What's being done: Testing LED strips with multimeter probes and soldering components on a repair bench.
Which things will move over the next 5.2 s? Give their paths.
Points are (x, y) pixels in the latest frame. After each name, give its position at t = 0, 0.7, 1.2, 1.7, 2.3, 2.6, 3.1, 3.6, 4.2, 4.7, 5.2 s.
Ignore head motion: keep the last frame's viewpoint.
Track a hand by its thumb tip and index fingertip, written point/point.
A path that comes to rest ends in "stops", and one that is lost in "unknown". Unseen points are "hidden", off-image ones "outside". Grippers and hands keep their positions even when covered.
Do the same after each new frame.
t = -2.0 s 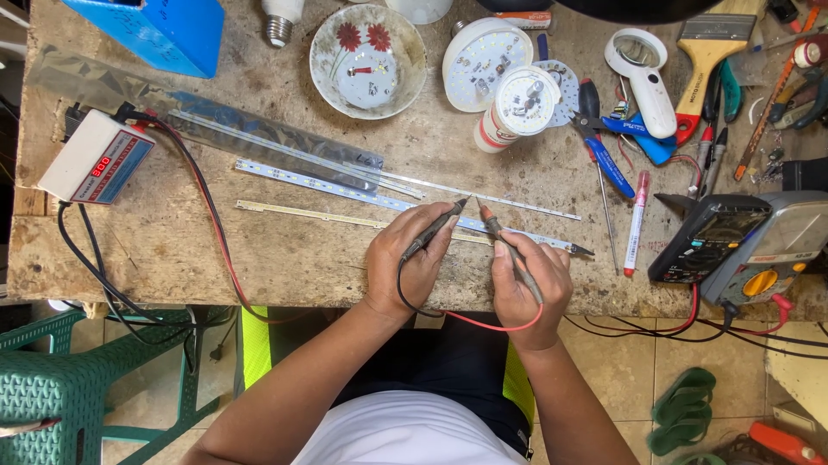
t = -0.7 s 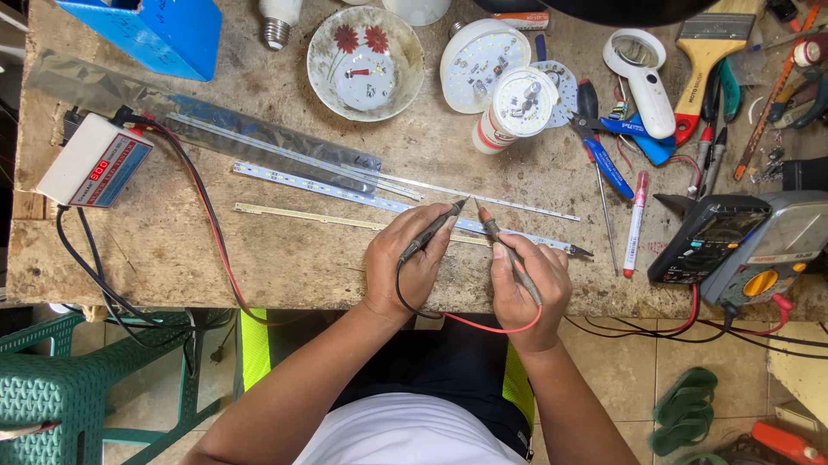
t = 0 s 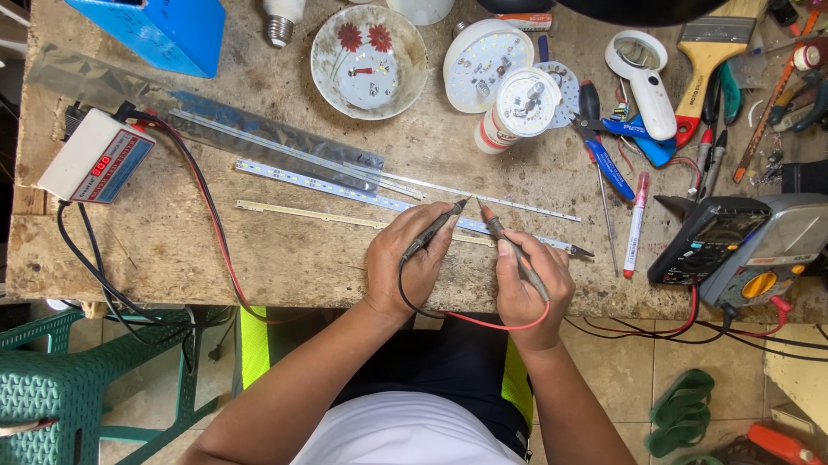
left hand: (454, 219)/(454, 208) (444, 224)/(450, 209) (435, 218)/(435, 203) stops
right hand: (508, 246)/(507, 234) (510, 248)/(509, 236) (508, 246)/(508, 234) (493, 243)/(494, 232) stops

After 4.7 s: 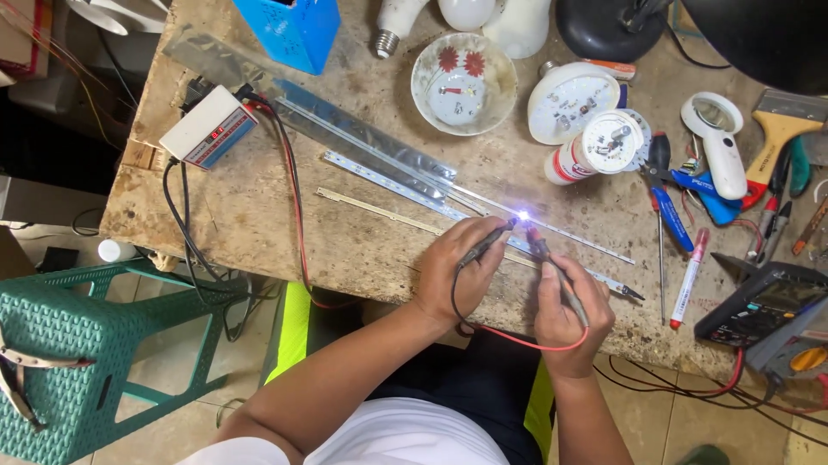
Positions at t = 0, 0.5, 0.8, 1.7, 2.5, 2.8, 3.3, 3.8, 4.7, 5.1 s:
red-tipped test probe: (558, 276) (558, 278) (559, 276) (596, 275) (603, 256) (621, 257) (579, 280) stops
right hand: (551, 270)/(552, 257) (552, 268)/(553, 257) (554, 268)/(554, 256) (582, 263)/(587, 252) (570, 237)/(570, 232) (581, 231)/(580, 230) (560, 250)/(563, 246) (559, 249)/(564, 241) stops

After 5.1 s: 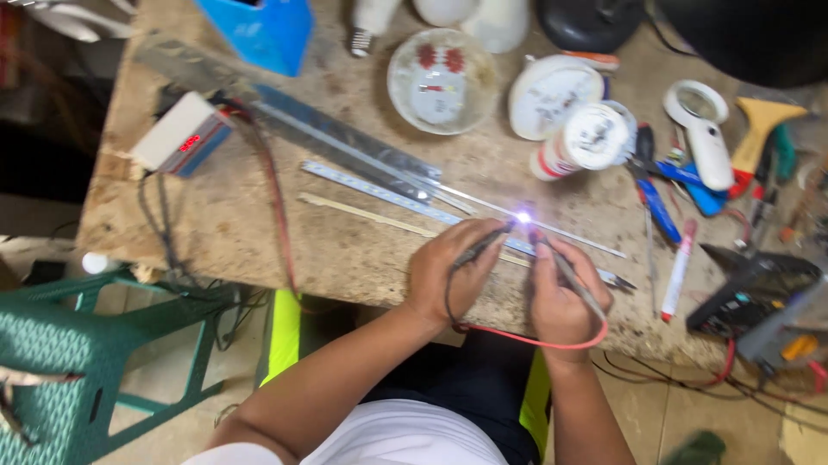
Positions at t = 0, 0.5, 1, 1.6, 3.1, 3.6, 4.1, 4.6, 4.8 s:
black test probe: (480, 245) (479, 247) (479, 246) (450, 258) (424, 232) (454, 258) (458, 263) stops
red-tipped test probe: (568, 273) (565, 272) (563, 272) (575, 310) (570, 303) (569, 312) stops
left hand: (503, 240)/(508, 226) (494, 240)/(503, 227) (498, 240)/(500, 226) (476, 248)/(476, 231) (432, 234)/(422, 221) (481, 255)/(477, 238) (487, 253)/(485, 239) stops
right hand: (544, 244)/(549, 240) (546, 246)/(549, 237) (546, 248)/(550, 238) (561, 277)/(566, 264) (559, 270)/(559, 261) (556, 282)/(562, 271) stops

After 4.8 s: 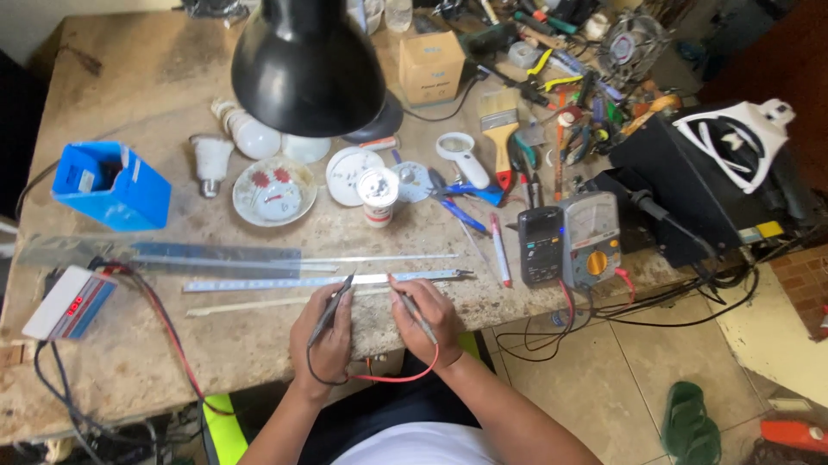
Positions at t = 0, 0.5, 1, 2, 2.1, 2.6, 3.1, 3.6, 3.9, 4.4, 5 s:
black test probe: (329, 311) (242, 350) (235, 358) (234, 358) (234, 358) (234, 358) (234, 358) (234, 358) (234, 358) (245, 363) (314, 338)
red-tipped test probe: (413, 310) (366, 333) (296, 332) (294, 341) (294, 341) (294, 341) (294, 341) (294, 341) (294, 341) (313, 335) (450, 342)
left hand: (347, 298)/(346, 287) (241, 352)/(244, 329) (235, 373)/(232, 343) (251, 372)/(233, 354) (249, 370)/(232, 353) (239, 369)/(229, 351) (232, 366)/(226, 346) (237, 372)/(228, 355) (237, 374)/(229, 357) (255, 400)/(258, 368) (310, 352)/(311, 337)
right hand: (395, 294)/(393, 286) (360, 322)/(348, 316) (293, 323)/(270, 320) (356, 303)/(361, 283) (371, 301)/(376, 280) (378, 295)/(384, 292) (389, 298)/(393, 291) (388, 291)/(395, 292) (386, 289)/(393, 286) (321, 352)/(311, 345) (438, 350)/(431, 329)

